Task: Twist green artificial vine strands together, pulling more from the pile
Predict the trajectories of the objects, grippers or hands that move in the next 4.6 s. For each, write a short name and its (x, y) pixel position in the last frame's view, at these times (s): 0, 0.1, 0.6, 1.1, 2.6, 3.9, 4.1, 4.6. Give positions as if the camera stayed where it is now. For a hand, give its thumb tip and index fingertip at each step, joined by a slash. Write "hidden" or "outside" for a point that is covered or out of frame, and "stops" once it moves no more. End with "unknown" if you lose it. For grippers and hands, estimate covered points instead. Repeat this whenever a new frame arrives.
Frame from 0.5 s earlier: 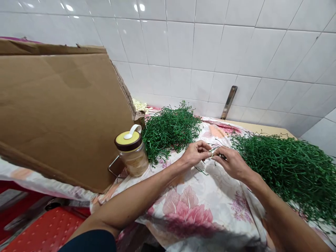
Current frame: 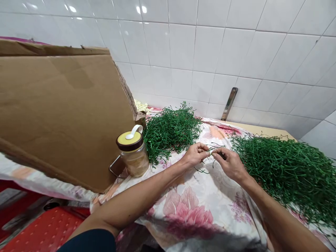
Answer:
small bunch of green vine strands: (208, 157) (208, 157) (208, 156) (212, 153) (209, 155) (206, 154) (210, 157) (204, 151)
left hand: (213, 154)/(208, 151) (213, 154)/(208, 151) (212, 154)/(207, 150) (207, 154)/(209, 155) (213, 154)/(209, 158) (209, 157)/(205, 161) (212, 159)/(209, 164) (209, 151)/(205, 156)
right hand: (214, 154)/(212, 155) (214, 154)/(211, 154) (211, 156)/(211, 157) (216, 157)/(214, 160) (213, 154)/(216, 161) (212, 156)/(210, 157) (216, 155)/(214, 157) (240, 144)/(242, 149)

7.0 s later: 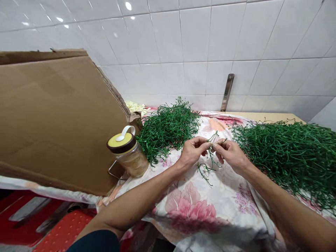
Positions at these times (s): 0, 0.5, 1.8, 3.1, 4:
small bunch of green vine strands: (208, 160) (202, 157) (203, 154) (206, 160) (205, 162)
left hand: (212, 143)/(209, 146) (209, 139)/(204, 141) (210, 141)/(206, 141) (215, 151)/(214, 150) (213, 151)/(213, 155)

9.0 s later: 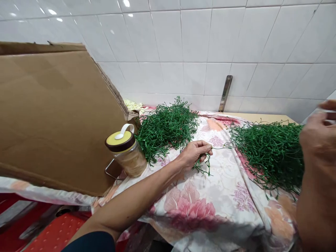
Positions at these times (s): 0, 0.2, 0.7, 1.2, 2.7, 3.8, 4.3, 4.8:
left hand: (214, 147)/(210, 151) (214, 147)/(210, 150) (214, 144)/(210, 148) (213, 145)/(211, 148) (206, 148)/(207, 150) (212, 142)/(209, 146) (212, 144)/(210, 147) (210, 148)/(212, 150)
right hand: (309, 115)/(323, 102) (222, 141)/(220, 137) (212, 147)/(212, 150) (213, 146)/(213, 149) (209, 148)/(209, 150) unknown

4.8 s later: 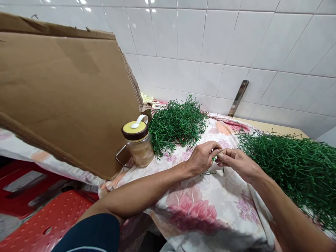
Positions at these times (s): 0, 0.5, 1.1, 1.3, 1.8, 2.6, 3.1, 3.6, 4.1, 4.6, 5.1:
small bunch of green vine strands: (214, 162) (210, 166) (209, 169) (210, 168) (214, 163) (212, 156) (212, 157) (213, 156) (214, 159) stops
green vine strand: hidden hidden hidden hidden hidden (225, 146) (224, 146) (283, 132) hidden hidden hidden
left hand: (220, 150)/(222, 153) (225, 153)/(220, 154) (221, 155)/(218, 157) (219, 152)/(218, 155) (216, 156)/(218, 156) (222, 145)/(218, 152) (224, 146)/(219, 152) (223, 145)/(218, 149) stops
right hand: (220, 155)/(219, 161) (222, 156)/(222, 159) (222, 157)/(223, 161) (220, 156)/(221, 160) (223, 154)/(222, 156) (228, 149)/(226, 144) (227, 146)/(227, 150) (292, 134)/(290, 128) (220, 152)/(218, 150) stops

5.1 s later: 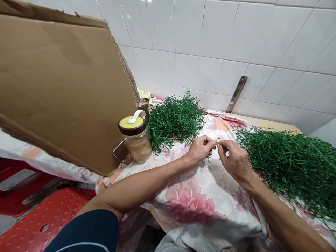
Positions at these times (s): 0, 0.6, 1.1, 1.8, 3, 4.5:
small bunch of green vine strands: (210, 154) (219, 148) (203, 151) (202, 148) (206, 140) (201, 135)
green vine strand: hidden (227, 145) (296, 132) hidden hidden hidden
left hand: (219, 141)/(215, 147) (221, 148)/(220, 151) (214, 129)/(210, 135) (210, 124)/(205, 130) (213, 127)/(207, 126) (209, 123)/(205, 128)
right hand: (220, 146)/(217, 146) (230, 137)/(230, 142) (293, 131)/(301, 121) (294, 129)/(302, 126) (204, 148)/(203, 148) (217, 150)/(214, 152)

